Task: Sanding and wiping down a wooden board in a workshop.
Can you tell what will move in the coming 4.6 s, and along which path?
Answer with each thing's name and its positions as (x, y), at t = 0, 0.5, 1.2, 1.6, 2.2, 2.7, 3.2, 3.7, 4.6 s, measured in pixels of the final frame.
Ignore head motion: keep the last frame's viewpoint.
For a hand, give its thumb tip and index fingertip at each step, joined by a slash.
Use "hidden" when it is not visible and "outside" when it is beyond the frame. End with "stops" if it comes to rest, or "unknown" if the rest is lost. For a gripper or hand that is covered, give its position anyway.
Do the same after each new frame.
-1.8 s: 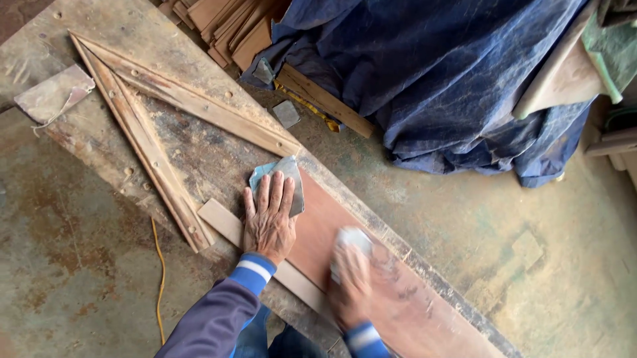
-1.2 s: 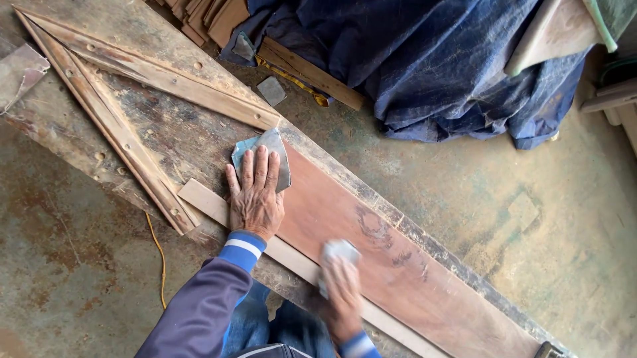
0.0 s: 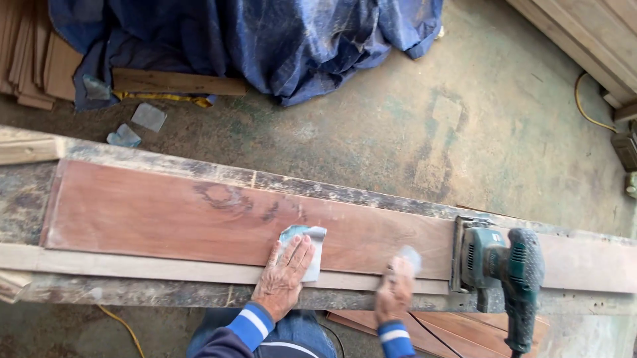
folded blue-grey sandpaper: (304, 249) (307, 253) (299, 247) (211, 282) (349, 187) (366, 218) (328, 204) (269, 199) (138, 187)
folded pale grey sandpaper: (407, 262) (338, 249) (312, 236) (219, 265) hidden hidden hidden hidden hidden
teal electric sander: (496, 259) (496, 259) (518, 277) (461, 266) (386, 253) (357, 255) (332, 246) (294, 240) (181, 238)
left hand: (290, 276)/(303, 242) (295, 256)/(310, 247) (296, 248)/(298, 238) (206, 279)/(221, 265) (343, 206)/(343, 178) (350, 247)/(350, 203) (317, 238)/(311, 190) (262, 231)/(248, 185) (137, 216)/(109, 171)
right hand: (391, 273)/(393, 258) (320, 278)/(321, 253) (534, 284)/(538, 280) unknown

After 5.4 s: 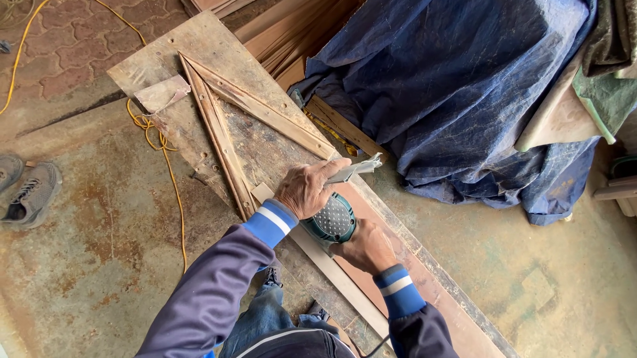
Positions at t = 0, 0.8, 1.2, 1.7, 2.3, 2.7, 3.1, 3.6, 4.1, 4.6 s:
folded blue-grey sandpaper: (356, 169) (445, 282) outside (538, 333) (500, 276) (457, 233) (421, 189) (383, 142) (412, 178) (493, 262)
teal electric sander: (327, 212) (409, 310) outside (489, 351) (459, 303) (423, 266) (388, 227) (350, 187) (379, 222) (450, 292)
left hand: (337, 184)/(347, 158) (417, 294)/(437, 266) outside/(503, 335) (509, 342)/(528, 318) (474, 285)/(489, 262) (434, 245)/(448, 221) (399, 199)/(410, 176) (366, 149)/(373, 134) (391, 188)/(401, 170) (469, 268)/(481, 252)
right hand: (333, 249)/(344, 236) (411, 341)/(417, 326) outside outside (464, 332)/(471, 323) (428, 296)/(435, 288) (394, 257)/(399, 246) (358, 218)/(365, 209) (384, 251)/(390, 240) (451, 319)/(455, 309)

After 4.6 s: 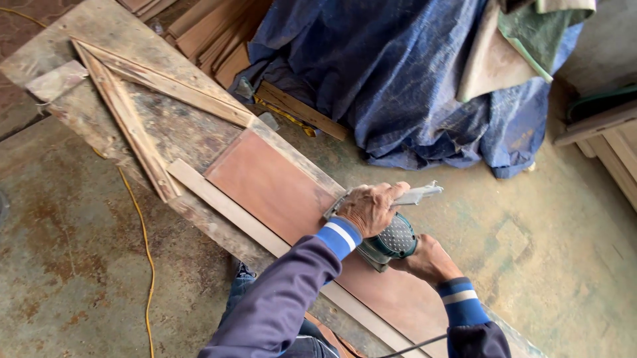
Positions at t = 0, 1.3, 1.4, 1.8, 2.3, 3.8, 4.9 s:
folded blue-grey sandpaper: (417, 194) (428, 234) (408, 221) (349, 176) (274, 110) (256, 96) (292, 152)
teal electric sander: (386, 237) (400, 272) (383, 263) (325, 223) (253, 163) (243, 152) (274, 202)
left hand: (396, 206)/(404, 187) (405, 244)/(415, 222) (387, 232)/(396, 211) (330, 188)/(335, 168) (259, 121)/(261, 105) (243, 111)/(241, 94) (276, 165)/(278, 145)
right hand: (393, 265)/(400, 255) (407, 300)/(413, 287) (389, 290)/(395, 279) (335, 252)/(341, 237) (261, 191)/(272, 180) (255, 181)/(263, 169) (281, 230)/(284, 210)

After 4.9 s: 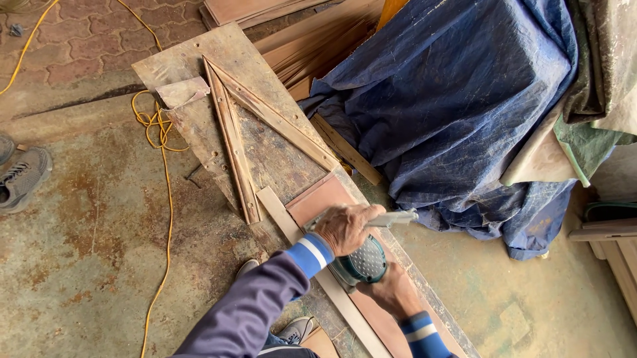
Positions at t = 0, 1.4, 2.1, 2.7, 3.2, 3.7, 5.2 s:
folded blue-grey sandpaper: (392, 219) (450, 286) (455, 268) (417, 174) (389, 134) (412, 165) (375, 150)
teal electric sander: (359, 257) (413, 321) (418, 303) (383, 218) (358, 181) (378, 208) (346, 196)
left hand: (372, 224)/(380, 208) (428, 291)/(436, 278) (430, 275)/(438, 260) (397, 183)/(401, 168) (371, 143)/(373, 131) (394, 172)/(394, 159) (358, 159)/(360, 148)
right hand: (359, 285)/(361, 264) (415, 350)/(417, 337) (419, 331)/(423, 319) (386, 246)/(391, 237) (363, 211)/(369, 207) (381, 237)/(386, 232) (351, 227)/(357, 222)

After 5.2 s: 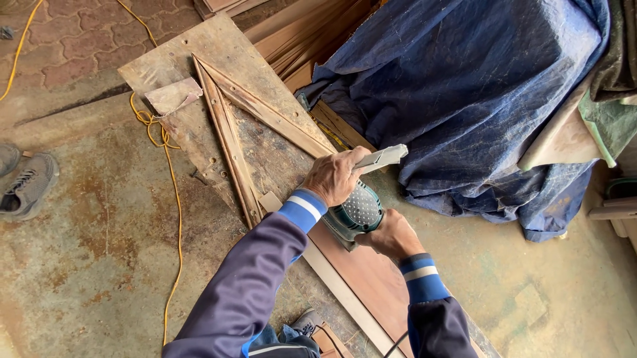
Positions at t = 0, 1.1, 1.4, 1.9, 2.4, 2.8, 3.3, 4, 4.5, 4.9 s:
folded blue-grey sandpaper: (380, 158) (479, 310) (476, 320) (440, 278) (491, 321) outside outside (471, 272) (440, 242) (475, 291)
teal electric sander: (352, 208) (442, 338) (435, 342) (404, 303) (450, 343) outside outside (435, 302) (404, 275) (433, 315)
left hand: (362, 168)/(364, 157) (453, 316)/(460, 303) (450, 316)/(454, 310) (428, 276)/(427, 271) (471, 317)/(473, 310) outside outside/(521, 352) (449, 275)/(451, 266) (419, 247)/(419, 238) (449, 288)/(452, 281)
right hand: (360, 240)/(366, 232) outside/(446, 353) outside/(439, 353) (406, 335)/(413, 310) outside outside outside (436, 330)/(442, 316) (408, 305)/(414, 287) (432, 342)/(435, 325)

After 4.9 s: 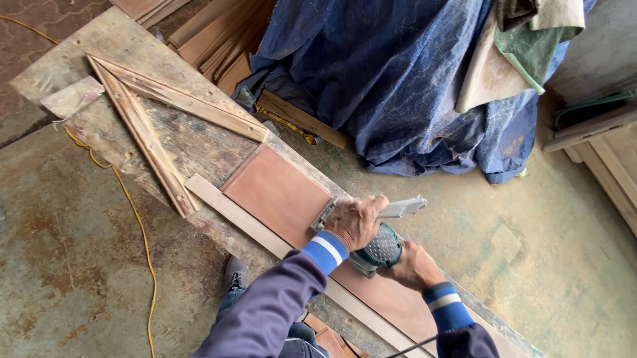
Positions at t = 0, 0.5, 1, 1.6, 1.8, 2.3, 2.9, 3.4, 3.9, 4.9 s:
folded blue-grey sandpaper: (401, 208) (444, 247) (392, 209) (290, 155) (283, 145) (287, 160) (370, 252) (442, 325) (480, 344) (350, 235)
teal electric sander: (373, 245) (413, 280) (364, 247) (269, 197) (261, 187) (266, 201) (346, 283) (410, 347) outside (330, 268)
left hand: (379, 212)/(379, 205) (420, 254)/(421, 242) (370, 217)/(370, 205) (270, 168)/(271, 149) (264, 154)/(261, 142) (265, 171)/(266, 158) (346, 259)/(350, 247) (418, 330)/(423, 311) (454, 351)/(458, 332) (328, 240)/(337, 227)
right hand: (380, 272)/(383, 257) (418, 306)/(422, 289) (370, 273)/(376, 256) (279, 227)/(291, 218) (271, 218)/(282, 207) (275, 231)/(292, 223) (349, 309)/(362, 300) outside/(417, 348) outside (336, 289)/(350, 279)

